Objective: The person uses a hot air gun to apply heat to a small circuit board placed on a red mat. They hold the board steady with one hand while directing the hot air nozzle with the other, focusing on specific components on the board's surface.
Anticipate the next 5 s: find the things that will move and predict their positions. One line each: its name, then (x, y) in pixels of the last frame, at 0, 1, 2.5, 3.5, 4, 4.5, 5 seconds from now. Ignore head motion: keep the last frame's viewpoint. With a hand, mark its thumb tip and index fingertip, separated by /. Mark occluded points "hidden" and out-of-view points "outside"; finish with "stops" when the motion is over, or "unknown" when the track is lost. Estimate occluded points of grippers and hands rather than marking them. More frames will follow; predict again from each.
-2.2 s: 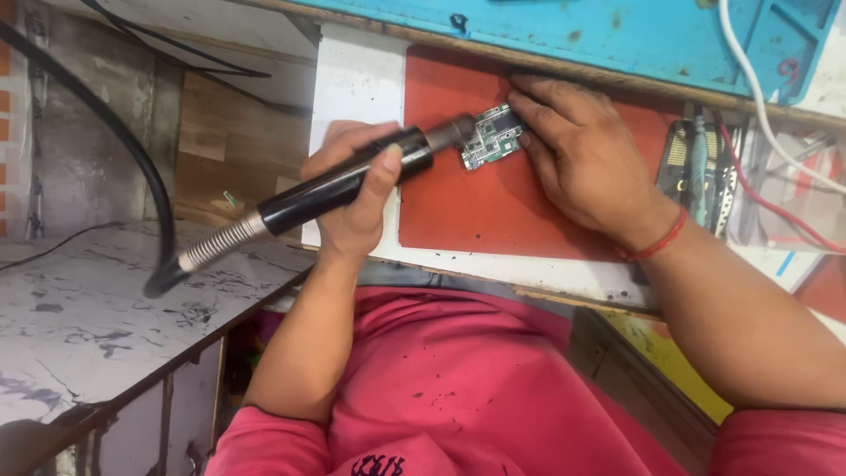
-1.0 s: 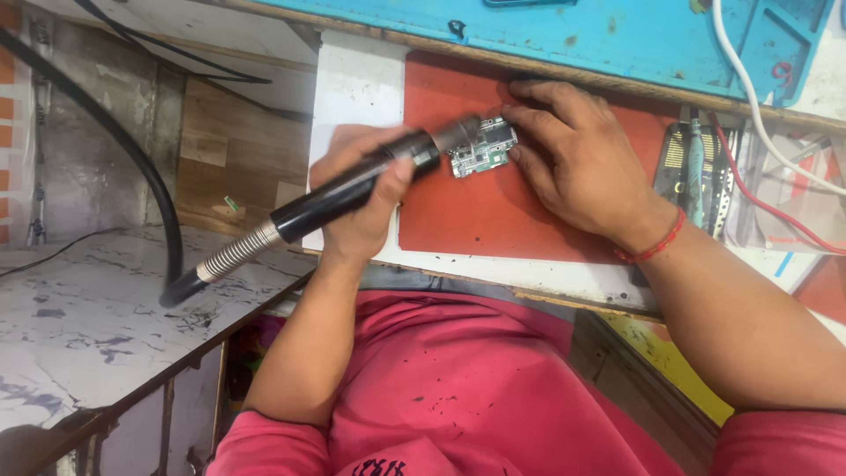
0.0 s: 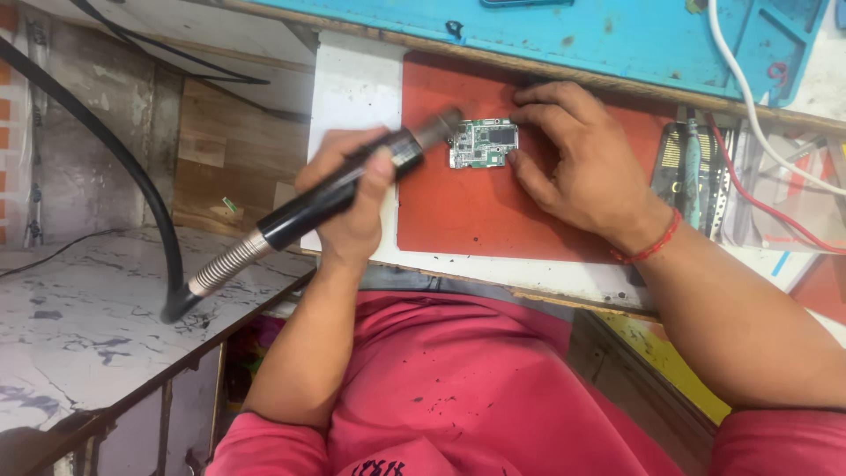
black hot air gun: (337, 190) (354, 197) (357, 204) (349, 195) (337, 192) stops
left hand: (391, 159)/(387, 134) (407, 169)/(402, 143) (411, 171)/(408, 151) (402, 165)/(400, 145) (390, 169)/(390, 146) (395, 177)/(398, 154) (391, 164)/(393, 151)
right hand: (517, 154)/(517, 116) (520, 153)/(514, 112) (522, 150)/(511, 100) (517, 153)/(511, 112) (520, 147)/(514, 105) (522, 153)/(514, 110) (518, 148)/(504, 107)

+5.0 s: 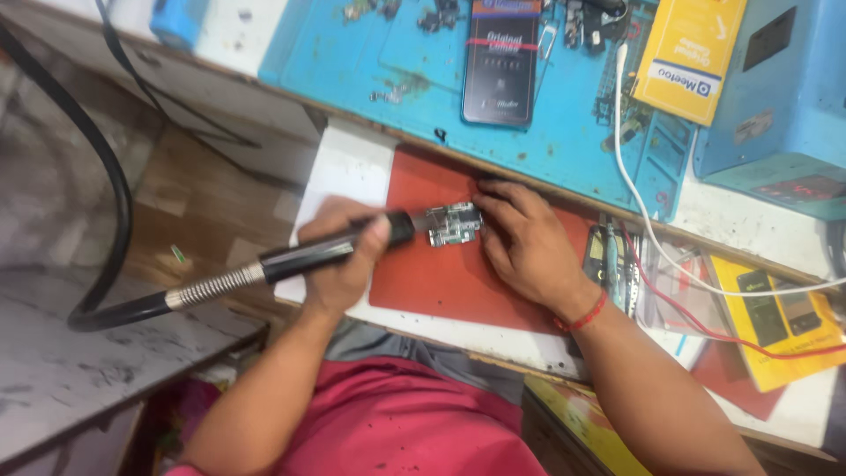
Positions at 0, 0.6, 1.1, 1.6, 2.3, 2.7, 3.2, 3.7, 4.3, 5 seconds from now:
black hot air gun: (336, 247) (345, 259) (341, 255) (331, 250) (331, 254) (335, 254) (339, 252) (334, 251) (343, 262) (348, 265)
left hand: (385, 230)/(386, 219) (392, 239)/(395, 227) (391, 235)/(388, 220) (386, 233)/(385, 224) (387, 240)/(388, 230) (389, 237)/(387, 222) (396, 236)/(391, 222) (393, 238)/(391, 224) (395, 238)/(391, 223) (398, 244)/(394, 227)

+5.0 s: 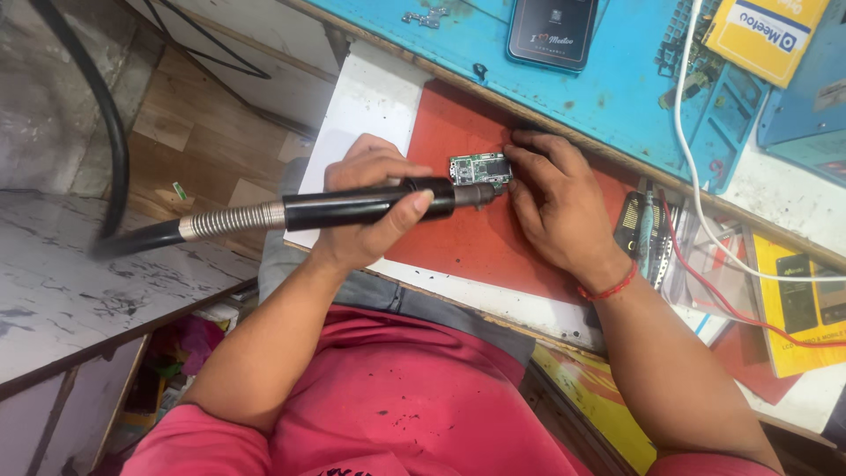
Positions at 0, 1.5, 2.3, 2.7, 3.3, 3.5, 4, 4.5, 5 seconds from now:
black hot air gun: (365, 205) (363, 192) (354, 195) (356, 196) (348, 186) (357, 193) (351, 192) (362, 201) (355, 196)
left hand: (423, 186)/(418, 167) (427, 183)/(419, 162) (409, 171)/(408, 161) (414, 174)/(411, 158) (413, 174)/(409, 158) (416, 178)/(413, 164) (414, 177)/(411, 160) (419, 184)/(414, 165) (411, 179)/(411, 166)

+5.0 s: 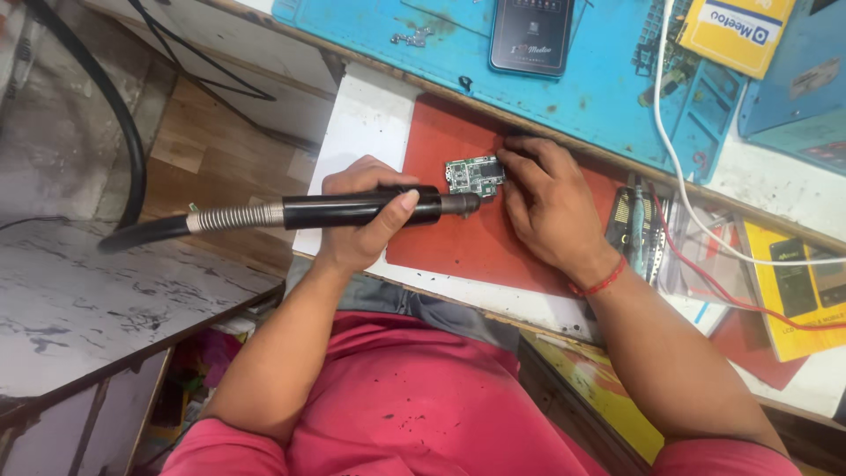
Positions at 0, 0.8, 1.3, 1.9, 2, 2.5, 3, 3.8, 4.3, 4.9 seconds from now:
black hot air gun: (358, 209) (351, 201) (345, 200) (350, 211) (337, 198) (343, 198) (357, 215) (349, 208) (347, 199) (365, 210)

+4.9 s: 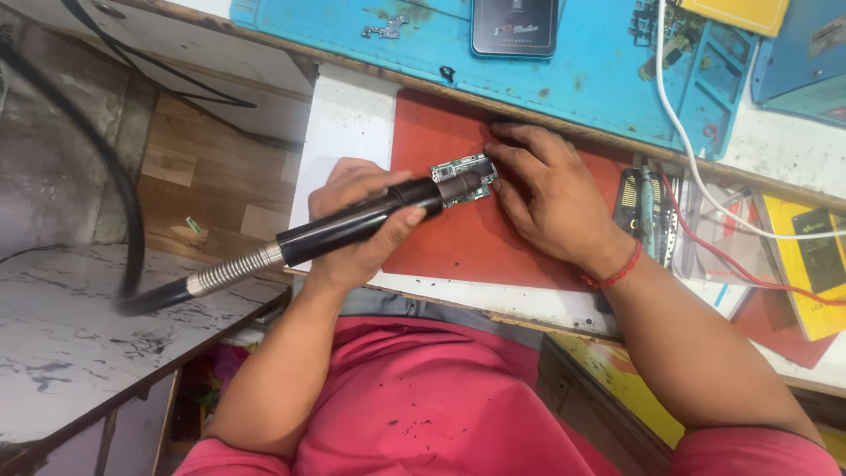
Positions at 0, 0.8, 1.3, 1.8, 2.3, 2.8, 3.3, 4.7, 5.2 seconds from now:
black hot air gun: (357, 222) (336, 209) (347, 217) (350, 225) (349, 226) (348, 218) (349, 210) (340, 213) (341, 209)
left hand: (414, 202)/(400, 172) (393, 190)/(392, 172) (403, 197)/(400, 178) (399, 196)/(395, 174) (399, 195)/(391, 173) (403, 194)/(396, 174) (408, 194)/(399, 169) (397, 189)/(390, 171) (401, 192)/(391, 171)

